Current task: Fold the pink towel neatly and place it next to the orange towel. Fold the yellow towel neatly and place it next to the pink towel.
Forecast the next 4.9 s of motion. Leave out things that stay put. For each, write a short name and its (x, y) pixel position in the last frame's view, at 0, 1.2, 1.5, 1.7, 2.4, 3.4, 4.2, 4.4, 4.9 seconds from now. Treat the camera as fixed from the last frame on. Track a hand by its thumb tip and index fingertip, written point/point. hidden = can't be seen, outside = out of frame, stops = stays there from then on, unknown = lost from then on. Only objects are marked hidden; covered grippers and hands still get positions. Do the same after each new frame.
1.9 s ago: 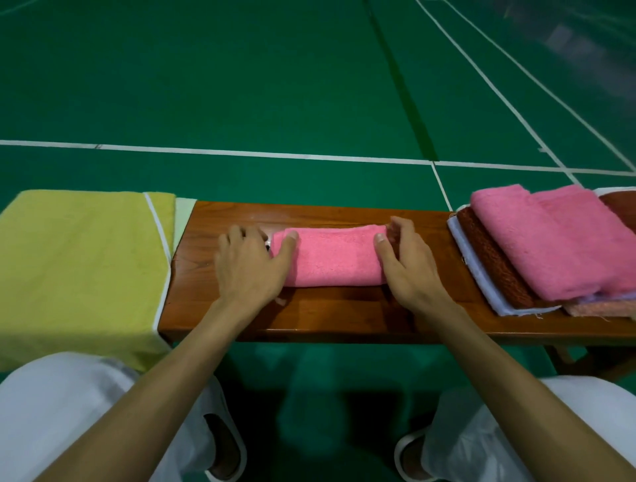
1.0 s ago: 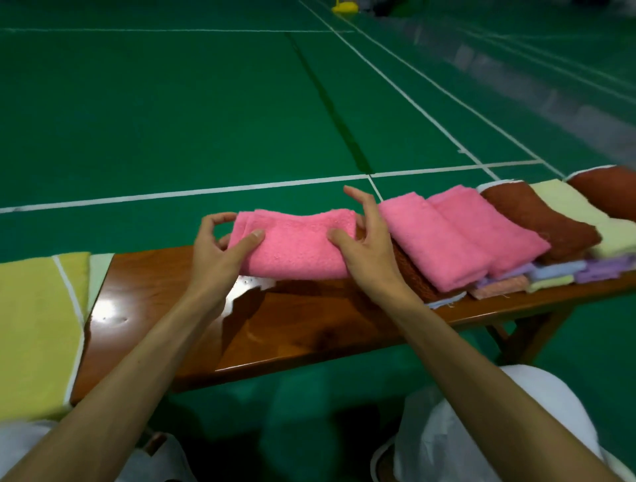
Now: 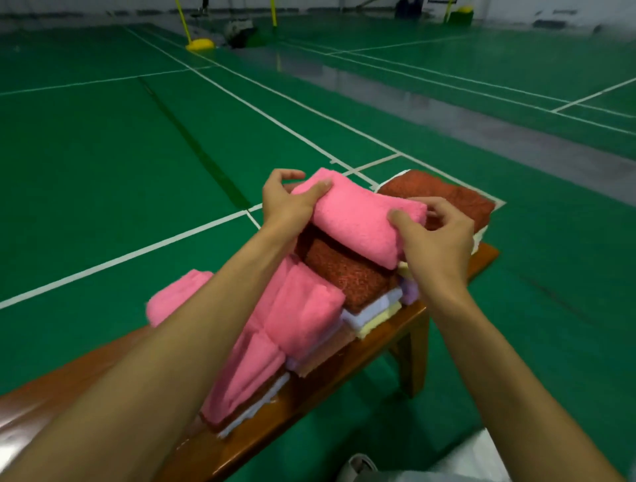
pink towel: (358, 217) (401, 233) (206, 283) stops
left hand: (331, 181)/(305, 176) (395, 222)/(388, 193) (317, 227)/(309, 189) (188, 277)/(192, 224) outside unknown
right hand: (395, 210)/(403, 203) (416, 213)/(416, 185) (331, 217)/(328, 177) (207, 260)/(219, 203) outside outside outside outside outside

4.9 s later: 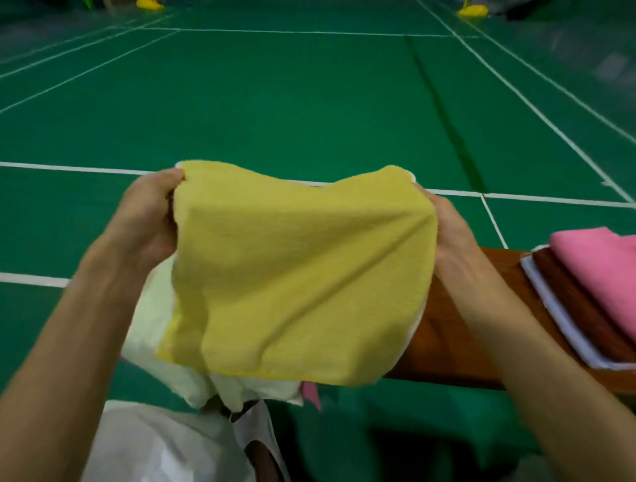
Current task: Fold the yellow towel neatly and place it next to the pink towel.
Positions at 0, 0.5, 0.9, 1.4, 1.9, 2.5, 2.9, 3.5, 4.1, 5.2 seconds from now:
yellow towel with patterned band: (300, 268) (437, 322) (425, 323) (410, 318) (407, 319) (419, 318) (432, 321) (442, 283) (451, 215) (414, 316)
left hand: (183, 175)/(199, 179) (330, 262)/(344, 272) (317, 287)/(315, 294) (361, 293)/(349, 256) (334, 279)/(313, 260) (332, 277)/(326, 264) (319, 275)/(325, 265) (338, 180)/(341, 184) (326, 194)/(332, 199) (389, 292)/(371, 260)
right hand: (399, 183)/(389, 184) (540, 257)/(529, 254) (535, 285)/(532, 295) (473, 291)/(493, 263) (498, 291)/(512, 292) (511, 297)/(511, 269) (553, 285)/(547, 265) (567, 187)/(563, 188) (602, 210)/(601, 218) (444, 301)/(445, 272)

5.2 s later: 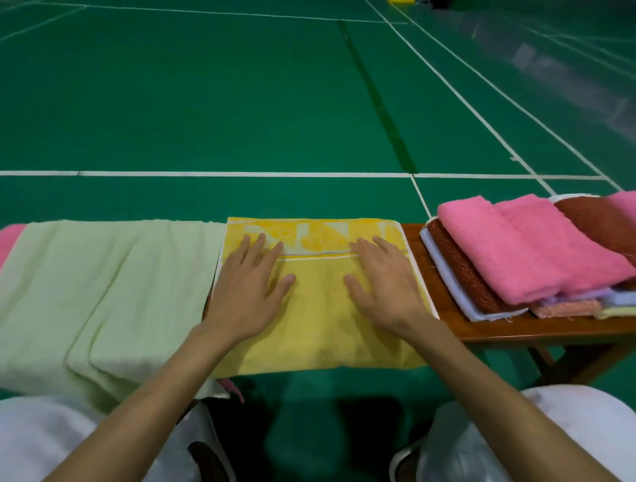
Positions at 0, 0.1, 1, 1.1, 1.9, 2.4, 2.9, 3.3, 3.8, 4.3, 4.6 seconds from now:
yellow towel with patterned band: (320, 296) (319, 296) (319, 295) (321, 295) (328, 294) (330, 288) (334, 237) (328, 279) stops
left hand: (291, 275)/(279, 245) (299, 283)/(290, 247) (246, 277)/(229, 263) (243, 279)/(219, 268) (233, 269)/(241, 243) (209, 248)/(212, 238) (214, 206)/(211, 203) (203, 269)/(216, 275) (322, 267)/(318, 234) (284, 268)/(276, 237) (285, 268)/(275, 236)
right hand: (346, 277)/(350, 250) (333, 288)/(334, 249) (400, 266)/(415, 255) (403, 270)/(416, 262) (412, 265)/(418, 225) (442, 249)/(442, 229) (455, 208)/(451, 199) (464, 279)/(447, 272) (337, 275)/(340, 237) (378, 269)/(383, 239) (378, 268)/(385, 239)

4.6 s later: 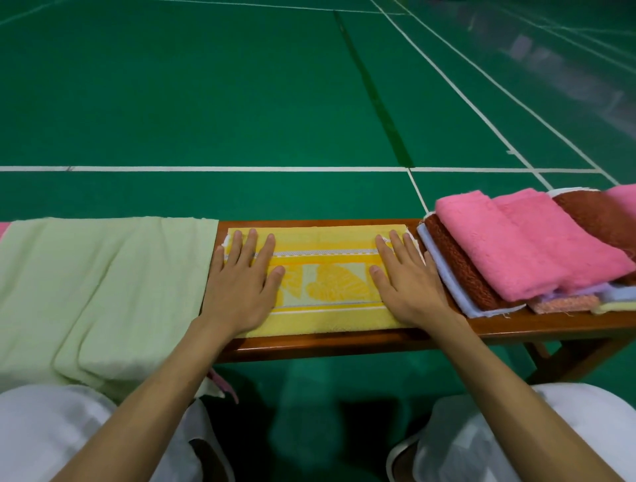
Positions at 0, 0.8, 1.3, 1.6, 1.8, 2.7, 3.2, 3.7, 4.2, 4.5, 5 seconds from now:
yellow towel with patterned band: (324, 279) (334, 281) (361, 286) (327, 285) (310, 285) (311, 291) (311, 287) (306, 285) (313, 301) (315, 295) (315, 268)
left hand: (279, 265)/(269, 232) (335, 296)/(329, 258) (277, 259)/(300, 272) (272, 239)/(300, 270) (280, 241)/(297, 255) (314, 284)/(309, 241) (309, 296)/(294, 248) (289, 296)/(283, 251) (269, 357)/(280, 298) (265, 326)/(275, 306) (269, 260)/(258, 272)
right hand: (374, 265)/(381, 235) (413, 243)/(424, 245) (426, 223)/(451, 197) (315, 230)/(347, 191) (331, 235)/(349, 223) (314, 273)/(321, 227) (333, 277)/(331, 241) (340, 288)/(343, 248) (349, 355)/(339, 295) (363, 325)/(358, 299) (356, 249)/(369, 277)

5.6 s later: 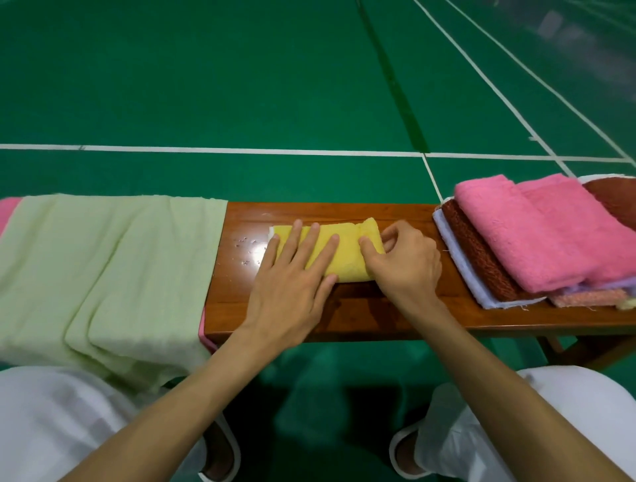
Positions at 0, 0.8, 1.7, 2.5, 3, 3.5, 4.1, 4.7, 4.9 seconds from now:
yellow towel with patterned band: (333, 252) (326, 250) (338, 239) (462, 182) (621, 183) outside outside (615, 186) (615, 186)
left hand: (335, 272)/(332, 234) (301, 247)/(302, 224) (308, 222)/(296, 232) (460, 140)/(418, 138) outside/(584, 132) outside/(628, 142) outside outside outside/(610, 147)
right hand: (368, 233)/(384, 242) (347, 246)/(351, 221) (372, 218)/(379, 230) (551, 177)/(546, 162) outside outside outside outside outside

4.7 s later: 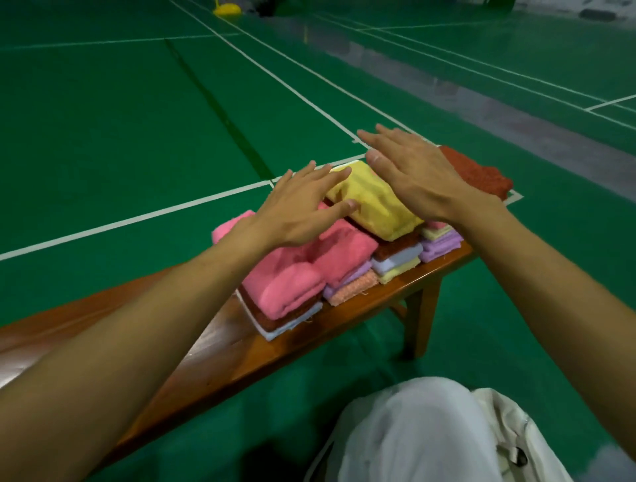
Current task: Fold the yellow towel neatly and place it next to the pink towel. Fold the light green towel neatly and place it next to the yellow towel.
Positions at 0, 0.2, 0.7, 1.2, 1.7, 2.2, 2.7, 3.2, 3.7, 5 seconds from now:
light green towel: outside outside outside outside outside outside outside (55, 415) (40, 412) (31, 422)
left hand: (353, 202)/(348, 168) (291, 217)/(285, 173) outside outside outside outside outside outside (8, 392)/outside outside
right hand: (369, 152)/(361, 131) (281, 177)/(280, 145) outside/(25, 304) outside outside outside (109, 269)/(82, 279) (199, 306)/(195, 275) (126, 340)/(138, 293) (187, 311)/(193, 316)

